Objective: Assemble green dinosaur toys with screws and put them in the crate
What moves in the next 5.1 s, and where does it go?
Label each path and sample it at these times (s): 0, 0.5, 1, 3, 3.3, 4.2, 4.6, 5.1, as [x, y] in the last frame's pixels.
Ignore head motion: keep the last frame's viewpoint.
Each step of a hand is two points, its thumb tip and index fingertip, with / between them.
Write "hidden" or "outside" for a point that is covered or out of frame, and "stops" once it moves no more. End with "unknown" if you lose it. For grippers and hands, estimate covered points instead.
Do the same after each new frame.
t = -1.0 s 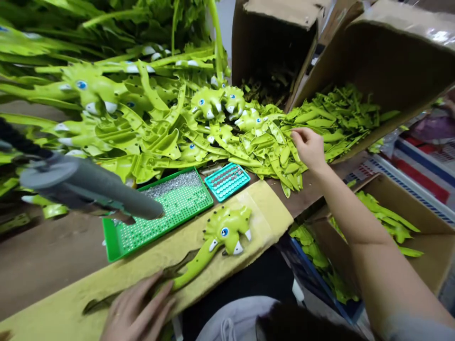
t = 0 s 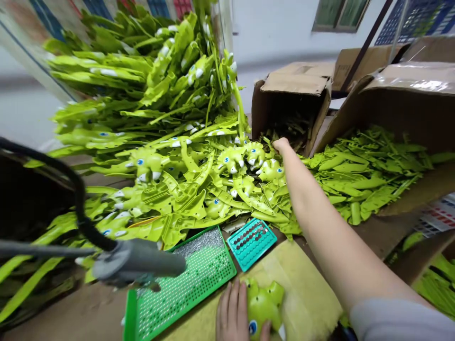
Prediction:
green dinosaur toy body: [260, 311] [268, 307] [273, 321] hidden [235, 319] [243, 327] outside outside
dark olive plastic frame piece: hidden [386, 228] [376, 255] hidden [271, 232] [290, 213] [322, 228] [308, 235]
left hand: [254, 308]/[241, 281] [278, 333]/[268, 294] outside/[272, 298] unknown
right hand: [269, 134]/[272, 137] [300, 267]/[304, 256] [304, 312]/[293, 290] unknown

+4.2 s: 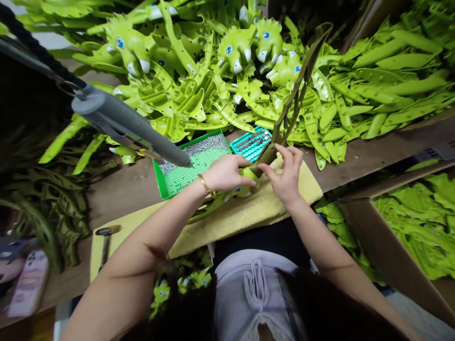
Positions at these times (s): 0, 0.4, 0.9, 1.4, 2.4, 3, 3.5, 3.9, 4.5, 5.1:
green dinosaur toy body: [235, 191] [241, 194] [242, 194] [239, 201] [227, 203] [224, 190] [224, 188] [222, 190] [213, 199] [206, 193]
dark olive plastic frame piece: [293, 102] [326, 106] [306, 123] [287, 143] [289, 140] [292, 133] [293, 136] [288, 134] [271, 164] [271, 170]
lime green curved cover piece: hidden hidden hidden [330, 134] [287, 148] [287, 146] [288, 148] [281, 147] [268, 169] [268, 175]
left hand: [257, 185]/[253, 171] [258, 207]/[257, 169] [261, 201]/[261, 160] [281, 181]/[269, 172] [275, 168]/[271, 146] [269, 173]/[266, 147] [272, 175]/[267, 159] [269, 172]/[263, 160] [262, 182]/[258, 178] [255, 187]/[253, 184]
right hand: [261, 166]/[278, 147] [251, 186]/[255, 179] [273, 164]/[268, 168] [340, 138]/[333, 128] [294, 140]/[280, 140] [274, 163]/[274, 154] [276, 165]/[277, 155] [273, 164]/[273, 156] [357, 91]/[368, 83] [386, 65]/[389, 63]

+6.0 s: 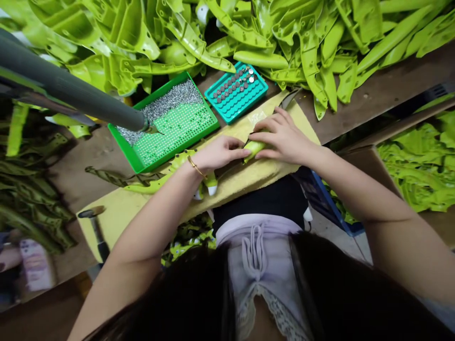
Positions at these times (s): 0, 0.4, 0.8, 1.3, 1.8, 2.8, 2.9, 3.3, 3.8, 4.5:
green dinosaur toy body: [178, 170] [180, 167] [190, 162] [210, 173] [201, 182] [146, 193] [143, 189] [146, 185] stops
dark olive plastic frame piece: [274, 114] [277, 113] [283, 93] [281, 80] [274, 108] [222, 152] [219, 146] [219, 142] stops
lime green curved cover piece: [255, 147] [252, 147] [263, 125] [261, 113] [253, 140] [235, 154] [235, 148] stops
gray electric screwdriver: [68, 87] [68, 87] [68, 87] [68, 87] [68, 87] [29, 30] [71, 33] [197, 41] [166, 53] [243, 102]
left hand: [256, 154]/[247, 158] [256, 158]/[249, 155] [261, 152]/[251, 141] [261, 134]/[249, 139] [256, 155]/[244, 151] [216, 174]/[224, 157] [212, 171]/[221, 154] [210, 170]/[216, 155] stops
right hand: [254, 160]/[248, 141] [252, 158]/[248, 141] [257, 134]/[250, 135] [237, 141]/[248, 154] [271, 111]/[275, 135] [35, 50]/[62, 47] unknown

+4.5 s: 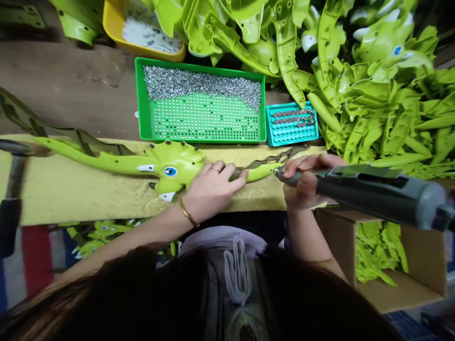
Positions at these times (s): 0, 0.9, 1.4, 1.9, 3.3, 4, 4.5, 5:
dark olive plastic frame piece: [270, 160] [270, 160] [270, 160] [270, 160] [270, 160] [270, 160] [270, 160] [245, 174]
gray electric screwdriver: [363, 189] [323, 107] [311, 223] hidden [311, 91] [299, 79] [291, 71] [275, 79]
left hand: [234, 183]/[246, 173] [231, 182]/[225, 175] [230, 181]/[227, 176] [235, 181]/[232, 173] [236, 183]/[233, 175] [236, 183]/[230, 176] [158, 182]/[145, 174] [172, 188]/[167, 182]
right hand: [305, 178]/[319, 161] [304, 106]/[328, 69] [251, 210]/[266, 174] unknown

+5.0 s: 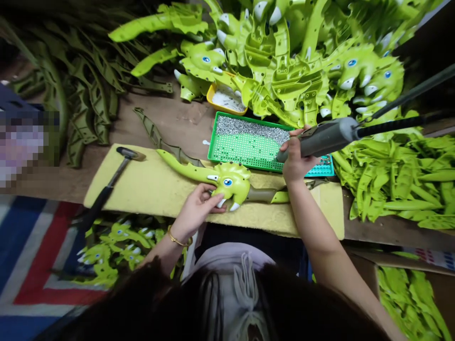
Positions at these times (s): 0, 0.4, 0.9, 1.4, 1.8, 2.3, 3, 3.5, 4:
green dinosaur toy body: [222, 181] [228, 180] [232, 181] stops
dark olive plastic frame piece: [274, 194] [262, 195] [274, 195] [274, 193] [270, 195] [271, 196] [272, 195] hidden hidden
gray electric screwdriver: [320, 140] [335, 206] [338, 169] [318, 135] [319, 159] [309, 151] [309, 127] [267, 217] hidden
left hand: [227, 194]/[216, 191] [234, 196]/[221, 190] [236, 197]/[223, 193] [236, 197]/[224, 193] [235, 196]/[224, 193] [235, 197]/[225, 193] [234, 198]/[225, 194] [238, 209]/[225, 194] [238, 209]/[225, 196]
right hand: [295, 137]/[305, 128] [284, 205]/[299, 179] [295, 168]/[309, 146] [292, 137]/[306, 120] [293, 161]/[305, 136] [271, 156]/[280, 134] [275, 135]/[290, 114] [247, 224]/[255, 183] unknown

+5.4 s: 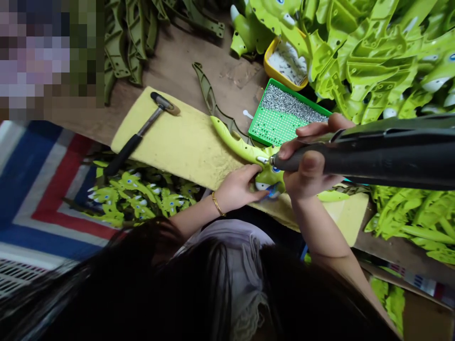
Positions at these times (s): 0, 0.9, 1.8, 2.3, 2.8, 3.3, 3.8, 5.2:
green dinosaur toy body: [264, 169] [267, 163] [265, 167] [278, 174] [278, 174] [263, 173] [272, 172] [263, 177]
dark olive plastic frame piece: hidden hidden hidden [351, 190] [348, 189] [346, 187] [344, 185] [338, 194]
lime green curved cover piece: [331, 196] hidden [329, 195] [347, 197] [346, 194] [332, 195] hidden hidden
gray electric screwdriver: hidden [378, 180] [363, 167] [370, 100] [393, 99] [344, 148] [323, 75] [303, 43]
left hand: [268, 192]/[264, 175] [265, 171]/[263, 173] [237, 137]/[226, 133] [246, 148]/[237, 144] [250, 149]/[238, 143] [249, 151]/[236, 144] [237, 138]/[228, 133] [233, 140]/[223, 133]

